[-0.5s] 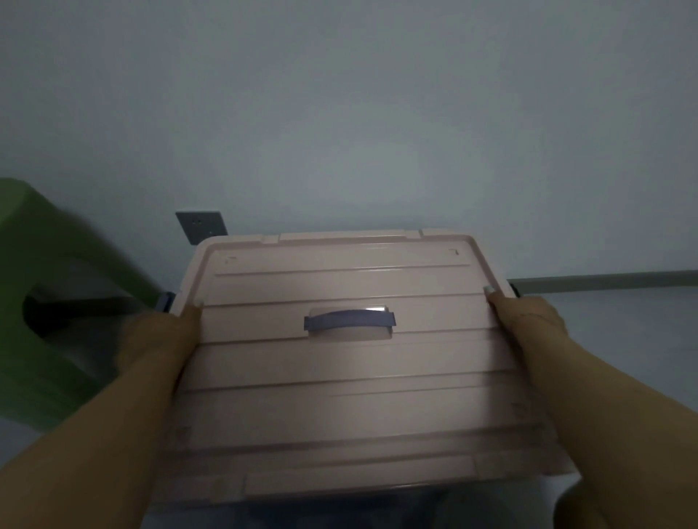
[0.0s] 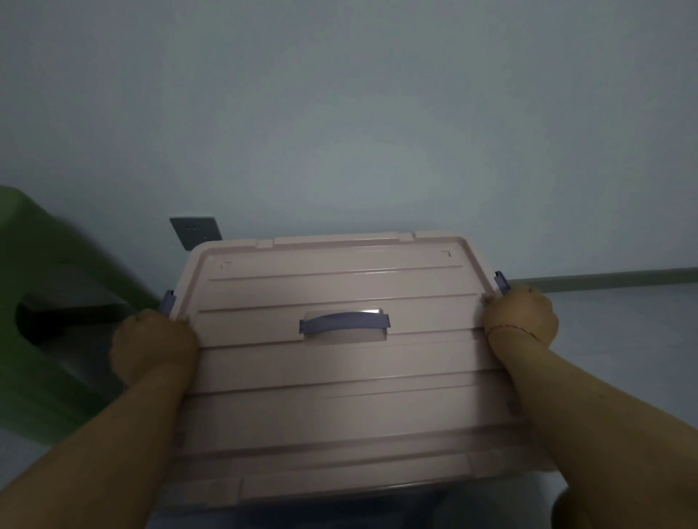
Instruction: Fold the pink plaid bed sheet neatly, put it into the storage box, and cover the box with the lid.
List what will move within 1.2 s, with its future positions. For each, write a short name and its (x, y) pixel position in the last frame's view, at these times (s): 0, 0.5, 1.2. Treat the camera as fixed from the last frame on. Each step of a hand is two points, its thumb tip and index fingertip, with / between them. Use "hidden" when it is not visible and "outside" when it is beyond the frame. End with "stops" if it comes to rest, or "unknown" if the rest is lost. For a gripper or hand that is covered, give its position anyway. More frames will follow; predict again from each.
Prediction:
purple side latch: (165, 308) (168, 296) (170, 291)
purple side latch: (505, 287) (497, 276) (494, 272)
left hand: (177, 323)/(151, 332) (181, 309)/(157, 309) (181, 304)/(157, 313)

